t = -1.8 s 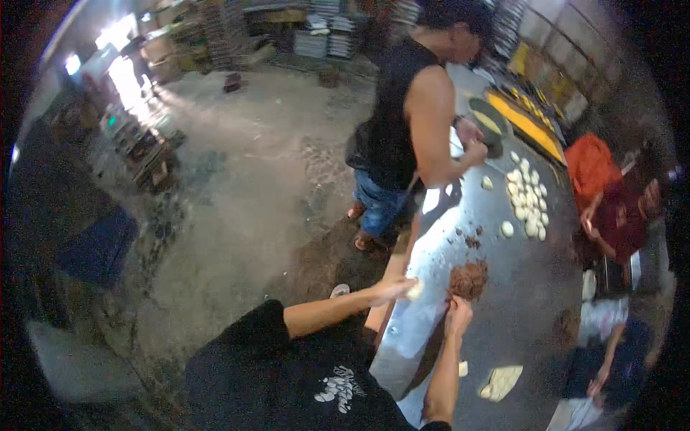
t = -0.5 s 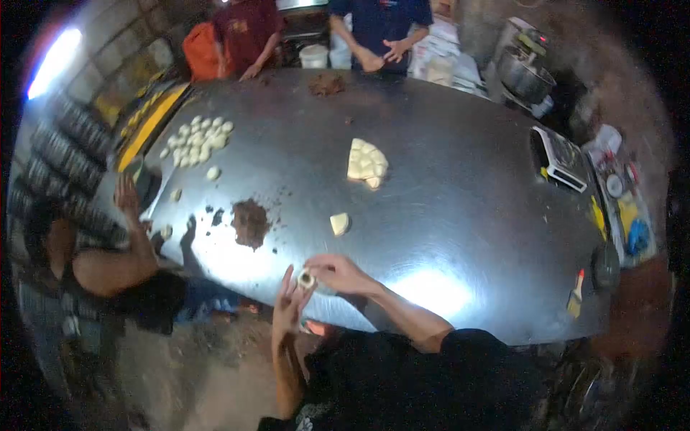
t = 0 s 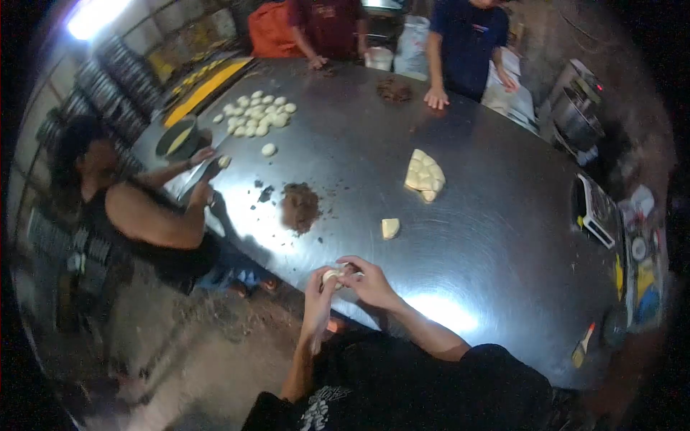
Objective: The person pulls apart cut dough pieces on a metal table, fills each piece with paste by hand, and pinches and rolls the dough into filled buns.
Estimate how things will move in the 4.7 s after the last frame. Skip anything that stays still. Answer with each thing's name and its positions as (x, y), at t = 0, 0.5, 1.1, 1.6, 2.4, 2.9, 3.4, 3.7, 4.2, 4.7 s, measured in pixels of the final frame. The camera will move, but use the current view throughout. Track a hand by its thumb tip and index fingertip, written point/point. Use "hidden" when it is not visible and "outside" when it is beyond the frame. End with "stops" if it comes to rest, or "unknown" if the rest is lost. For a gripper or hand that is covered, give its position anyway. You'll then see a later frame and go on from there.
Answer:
pale dough piece: (332, 278) (381, 281) (381, 287) (382, 292) hidden hidden hidden hidden hidden hidden
pale dough piece: (390, 227) (390, 227) (390, 227) (390, 227) (374, 275) (314, 269) (285, 269) (292, 251) (352, 250) (385, 272)
left hand: (325, 274)/(327, 268) (368, 279)/(369, 280) (298, 314)/(300, 308) (292, 292)/(295, 287) (358, 282)/(354, 269) (305, 272)/(306, 268) (271, 267)/(274, 264) (270, 249)/(278, 248) (341, 251)/(346, 246) (396, 279)/(391, 272)
right hand: (340, 280)/(336, 274) (380, 287)/(378, 279) (387, 264)/(390, 257) (389, 292)/(382, 288) (368, 282)/(366, 261) (315, 256)/(312, 246) (304, 231)/(298, 225) (307, 224)/(304, 220) (366, 249)/(364, 239) (404, 273)/(399, 264)

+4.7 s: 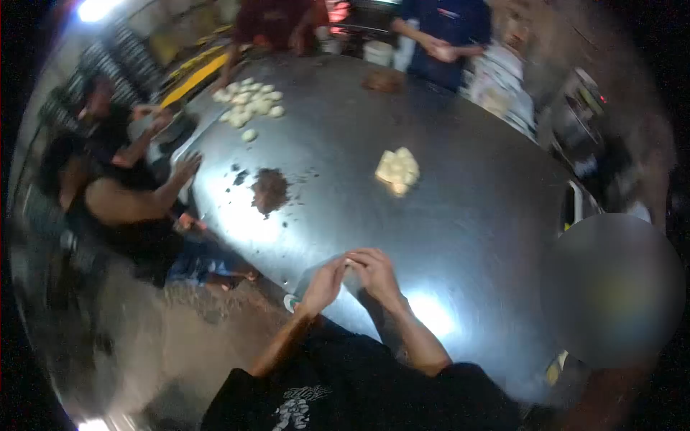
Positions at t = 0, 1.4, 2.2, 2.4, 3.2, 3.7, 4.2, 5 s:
pale dough piece: (348, 262) (366, 261) (367, 270) (336, 260) (249, 135) stops
pale dough piece: hidden hidden hidden hidden hidden (326, 264) (275, 264) (309, 239)
left hand: (346, 268)/(344, 261) (311, 229)/(319, 224) (256, 293)/(260, 289) (259, 268)/(265, 264) (390, 181)/(388, 178) (312, 257)/(308, 251) (244, 250)/(245, 250) (271, 230)/(281, 229)
right hand: (355, 263)/(351, 253) (348, 258)/(347, 255) (351, 274)/(345, 265) (317, 251)/(309, 243) (404, 223)/(403, 220) (320, 245)/(318, 243) (254, 188)/(250, 177) (282, 235)/(281, 223)

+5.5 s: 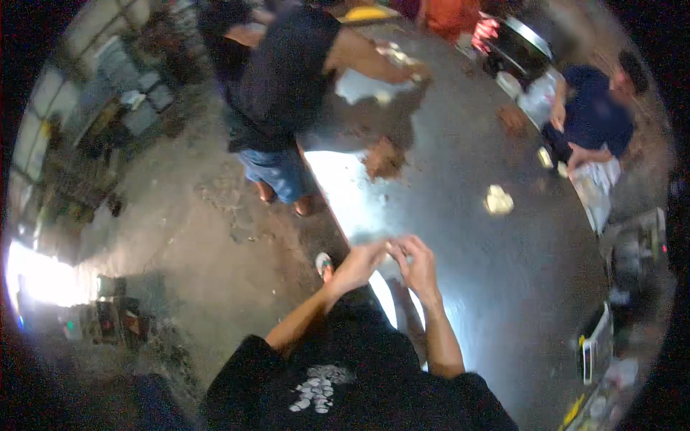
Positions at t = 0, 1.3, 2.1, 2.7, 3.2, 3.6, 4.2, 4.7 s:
pale dough piece: (388, 247) (431, 264) (427, 272) (396, 92) stops
pale dough piece: hidden hidden hidden hidden (482, 207) (415, 224) (371, 218) (322, 205)
pale dough piece: hidden hidden hidden (496, 196) (473, 214) (443, 264) (458, 235) (458, 235)
left hand: (380, 256)/(386, 242) (431, 228)/(433, 222) (334, 239)/(337, 236) (356, 196)/(358, 196) (419, 192)/(419, 193) (413, 223)/(414, 222) (368, 223)/(368, 208) (319, 205)/(324, 205)
right hand: (394, 250)/(394, 241) (438, 257)/(439, 255) (433, 268)/(433, 260) (476, 188)/(477, 186) (472, 212)/(471, 213) (449, 260)/(452, 245) (375, 214)/(375, 209) (386, 154)/(390, 141)

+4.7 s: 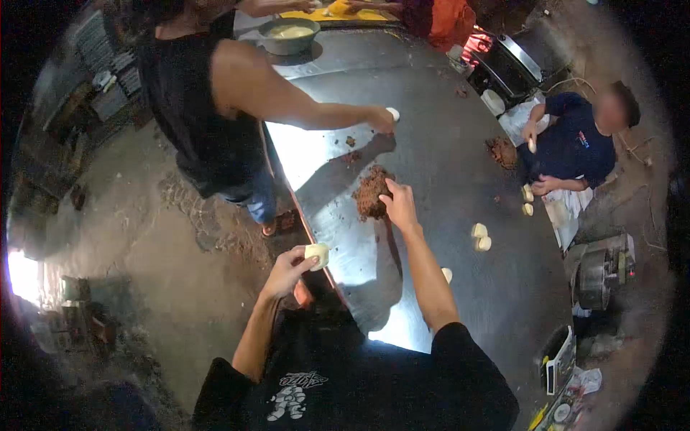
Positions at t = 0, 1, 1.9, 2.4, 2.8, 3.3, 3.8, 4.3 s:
pale dough piece: (316, 255) (342, 241) (359, 225) (380, 237) (359, 250) (339, 266) (395, 300) (381, 298)
left hand: (314, 257)/(318, 255) (343, 258)/(345, 252) (372, 230)/(372, 228) (398, 243)/(400, 233) (371, 264)/(373, 249) (359, 288)/(362, 287) (389, 293)/(392, 283) (373, 288)/(377, 281)
right hand: (383, 195)/(388, 181) (398, 225)/(399, 221) (383, 239)/(384, 226) (406, 253)/(411, 235) (393, 272)/(392, 261) (367, 306)/(368, 296) (406, 315)/(407, 315) (394, 280)/(401, 271)

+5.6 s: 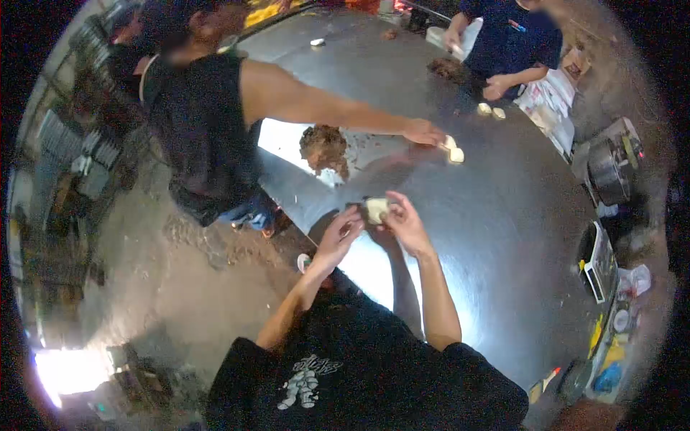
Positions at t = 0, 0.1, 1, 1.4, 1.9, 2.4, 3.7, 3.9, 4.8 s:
pale dough piece: (377, 210) (358, 212) (307, 217) (343, 220) (358, 240) (374, 248) (395, 261) (397, 262) (307, 48)
left hand: (356, 224)/(356, 214) (355, 222)/(353, 209) (299, 214)/(304, 213) (339, 220)/(344, 217) (359, 251)/(361, 244) (371, 259)/(385, 254) (320, 244)/(323, 236) (320, 239)/(325, 232) (283, 216)/(288, 211)
right hand: (384, 212)/(385, 201) (361, 221)/(360, 210) (349, 180)/(350, 177) (348, 229)/(346, 219) (367, 258)/(364, 251) (391, 268)/(390, 260) (389, 231)/(397, 224) (384, 233)/(388, 225) (450, 161)/(455, 159)

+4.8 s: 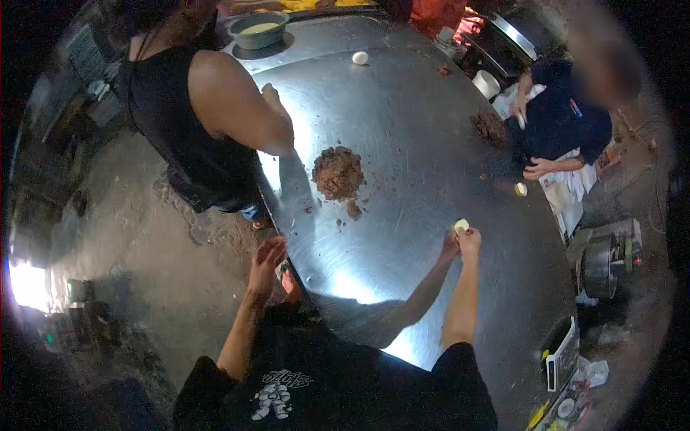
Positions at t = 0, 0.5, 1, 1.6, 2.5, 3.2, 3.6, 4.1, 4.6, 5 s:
pale dough piece: (461, 226) (357, 281) (293, 253) (322, 261) (314, 273) (368, 299) (404, 317) (441, 334) (430, 203) (314, 62)
left hand: (276, 244)/(282, 240) (354, 274)/(355, 263) (281, 245)/(295, 244) (314, 252)/(323, 249) (308, 262)/(324, 254) (341, 264)/(344, 250) (285, 253)/(291, 248) (267, 268)/(273, 264) (251, 266)/(256, 264) (241, 263)/(246, 260)
right hand: (459, 228)/(464, 226) (361, 279)/(366, 265) (349, 209)/(347, 197) (341, 271)/(344, 244) (326, 277)/(327, 264) (384, 290)/(385, 289) (366, 257)/(374, 249) (447, 330)/(440, 323) (497, 209)/(482, 208) (423, 159)/(404, 159)

